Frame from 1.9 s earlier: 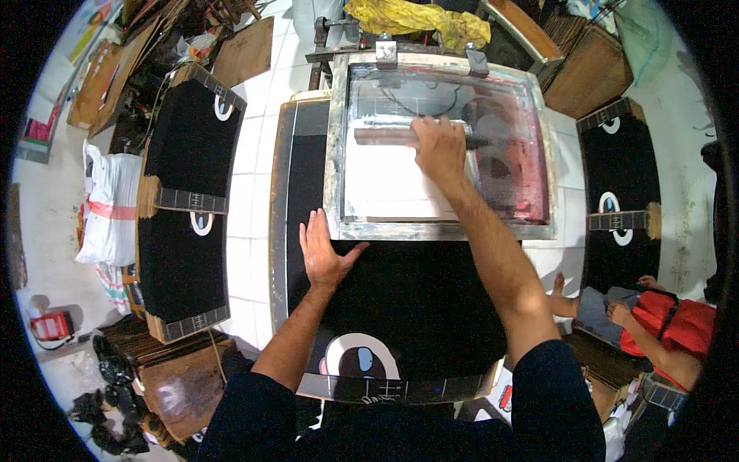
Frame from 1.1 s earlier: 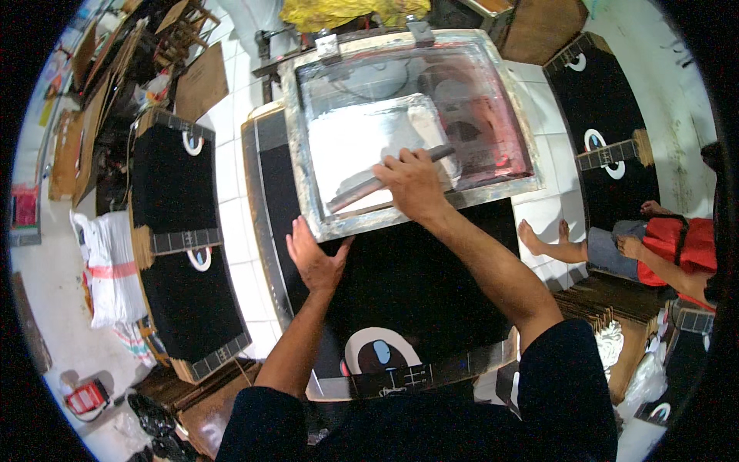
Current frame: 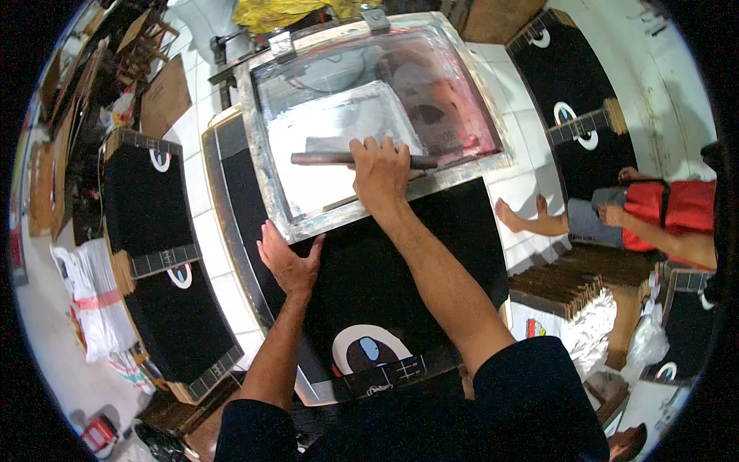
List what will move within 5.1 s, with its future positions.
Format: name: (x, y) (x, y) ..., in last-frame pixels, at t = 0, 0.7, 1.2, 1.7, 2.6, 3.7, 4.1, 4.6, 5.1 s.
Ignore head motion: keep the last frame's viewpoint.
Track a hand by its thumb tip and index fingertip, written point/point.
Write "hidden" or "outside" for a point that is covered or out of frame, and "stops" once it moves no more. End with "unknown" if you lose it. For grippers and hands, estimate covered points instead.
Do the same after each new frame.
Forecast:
dark wooden squeegee: (364, 159) (355, 133) (339, 94) (371, 170) (361, 164) (340, 105) outside hidden hidden
hinged screen-printing frame: (372, 118) (362, 114) (363, 114) (365, 114) (356, 114) (337, 89) outside outside outside
board with black printed fabric: hidden hidden hidden hidden hidden hidden hidden (292, 278) (243, 262)
left hand: (321, 237)/(268, 220) (326, 233)/(273, 218) (321, 235)/(273, 218) (327, 225)/(266, 209) (329, 222)/(268, 212) (286, 175)/(209, 164) (238, 260)/(233, 256) (304, 350)/(300, 347) (247, 337)/(245, 337)
right hand: (359, 163)/(357, 151) (358, 141)/(345, 126) (335, 97)/(332, 85) (377, 183)/(364, 165) (368, 168)/(361, 151) (328, 129)/(364, 88) outside outside outside

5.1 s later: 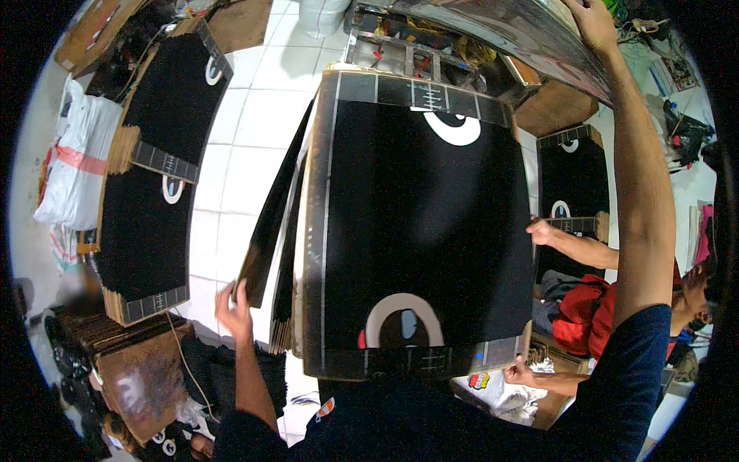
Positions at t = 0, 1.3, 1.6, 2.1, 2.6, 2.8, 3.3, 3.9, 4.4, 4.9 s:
hinged screen-printing frame: (520, 29) (538, 55) (544, 47) (539, 59) (544, 59) (544, 61) (548, 66) (545, 63) (543, 61) (547, 36)
board with black printed fabric: (275, 208) (350, 203) (359, 203) (402, 227) (401, 235) (401, 233) (400, 227) (399, 229) (399, 223) (404, 222)
left hand: (238, 286)/(235, 286) (266, 283)/(237, 286) (234, 309)/(249, 320) (280, 303)/(288, 316) (299, 333)/(276, 333) (302, 332)/(278, 331) (299, 321)/(271, 318) (299, 319)/(265, 309) (302, 315)/(272, 308) (353, 208)/(323, 173)
right hand: outside outside outside (537, 4)/(559, 12) outside/(558, 2) outside/(561, 3) outside outside outside outside

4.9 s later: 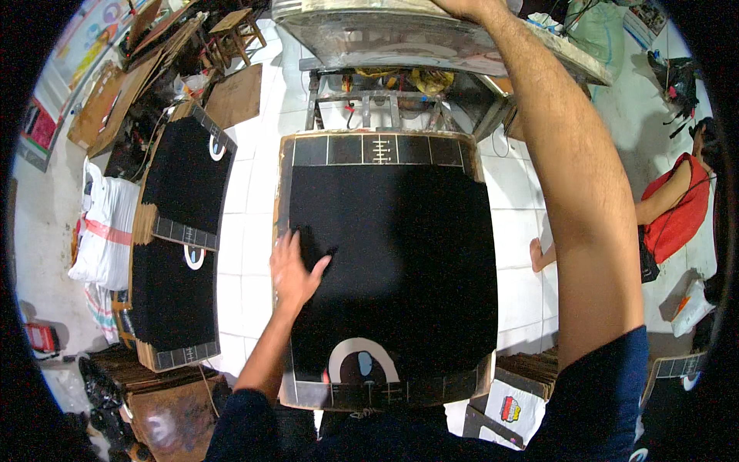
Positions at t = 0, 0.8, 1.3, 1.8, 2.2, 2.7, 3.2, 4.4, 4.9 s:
dark wooden squeegee: hidden hidden (406, 94) (408, 211) (399, 150) (406, 190) (407, 200) (408, 197) (407, 193)
hinged screen-printing frame: (436, 40) (422, 34) (437, 111) (417, 170) stops
left hand: (325, 260)/(292, 234) (409, 160)/(387, 138) (315, 174)/(321, 156) (357, 255)/(318, 231) (358, 263)/(320, 231) (360, 260)/(321, 230) (360, 260)/(322, 229) (358, 255)/(320, 230) (357, 253)/(320, 229)
right hand: outside outside (387, 108)/(428, 85) (402, 219)/(407, 206) (393, 151)/(395, 143) (400, 192)/(401, 182) (409, 208)/(406, 194) (411, 203)/(406, 187) (414, 199)/(407, 187)

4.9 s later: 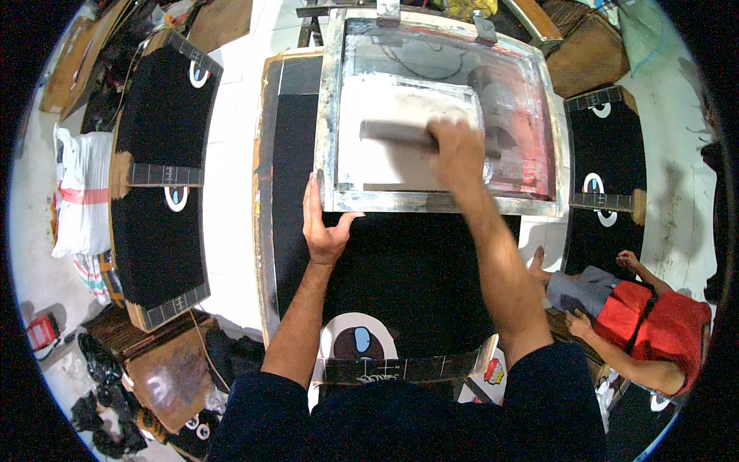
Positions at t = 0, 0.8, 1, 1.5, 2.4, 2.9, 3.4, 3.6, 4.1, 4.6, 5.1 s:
dark wooden squeegee: (430, 137) outside outside hidden hidden outside outside outside hidden hidden hidden
hinged screen-printing frame: (442, 113) (485, 20) outside outside outside (530, 4) (532, 16) (534, 3) outside (534, 7) outside
board with black printed fabric: hidden hidden hidden (297, 238) (194, 246) (325, 252) (320, 230) (327, 215) (403, 216) (387, 240) (389, 241)
left hand: (358, 209)/(313, 179) (297, 104)/(205, 67) (251, 231)/(248, 230) (279, 325)/(278, 322) (166, 246)/(160, 240) (449, 394)/(467, 382) (356, 325)/(330, 302) (226, 299)/(211, 303) (261, 311)/(272, 323) (282, 331)/(265, 323) (285, 333)/(265, 331)
right hand: (437, 147)/(430, 130) outside outside unknown

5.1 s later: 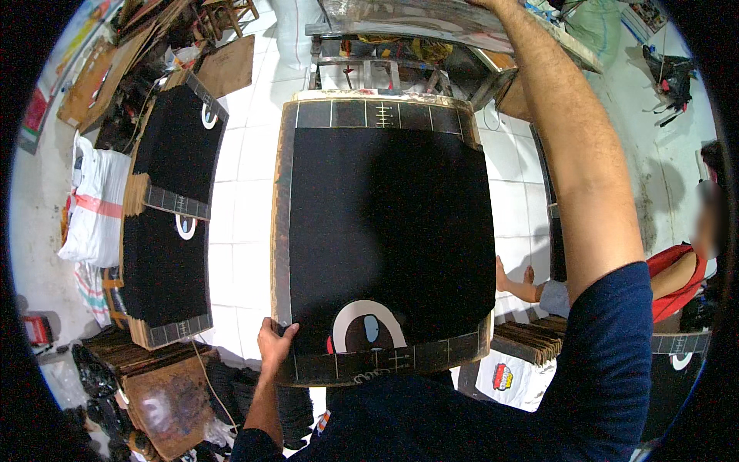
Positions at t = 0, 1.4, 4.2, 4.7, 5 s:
hinged screen-printing frame: (456, 23) outside (490, 47) (426, 132) (418, 132)
left hand: (297, 327)/(277, 328) (316, 232)/(284, 207) (479, 268)/(485, 251) (314, 182)/(336, 180) (358, 218)/(317, 186)
right hand: outside outside outside (391, 178)/(412, 165) (397, 176)/(404, 162)

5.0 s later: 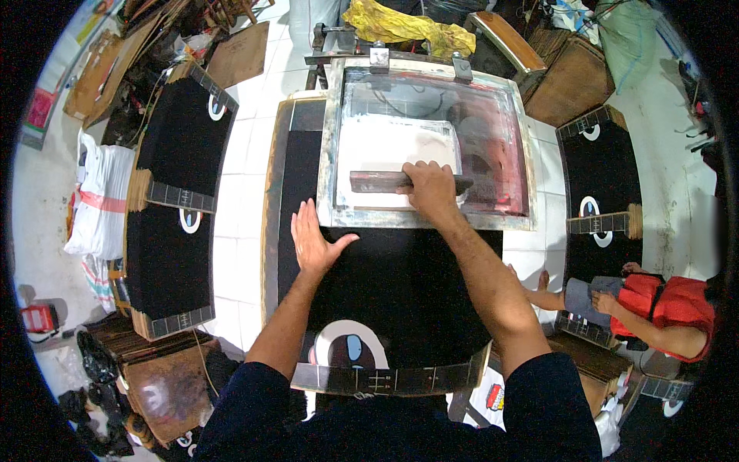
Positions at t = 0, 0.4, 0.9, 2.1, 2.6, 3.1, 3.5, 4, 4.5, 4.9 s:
dark wooden squeegee: (411, 182) (400, 118) (407, 190) (413, 170) (412, 180) (413, 140) (412, 196) (403, 219) stops
hinged screen-printing frame: (427, 142) (425, 144) (427, 148) (424, 143) (424, 146) (424, 149) (425, 149) (427, 151) (430, 159) (440, 158)
left hand: (355, 235)/(310, 200) (353, 235)/(311, 204) (352, 231)/(310, 201) (354, 236)/(313, 203) (354, 235)/(315, 202) (352, 237)/(312, 203) (352, 232)/(311, 201) (350, 231)/(299, 194) (337, 232)/(290, 207) (357, 219)/(376, 203)
right hand: (400, 192)/(410, 176) (393, 120)/(398, 106) (405, 189)/(403, 182) (412, 175)/(411, 163) (415, 188)/(412, 171) (412, 144)/(409, 128) (412, 199)/(408, 187) (415, 225)/(425, 205) (504, 234)/(502, 237) (525, 230)/(507, 222)

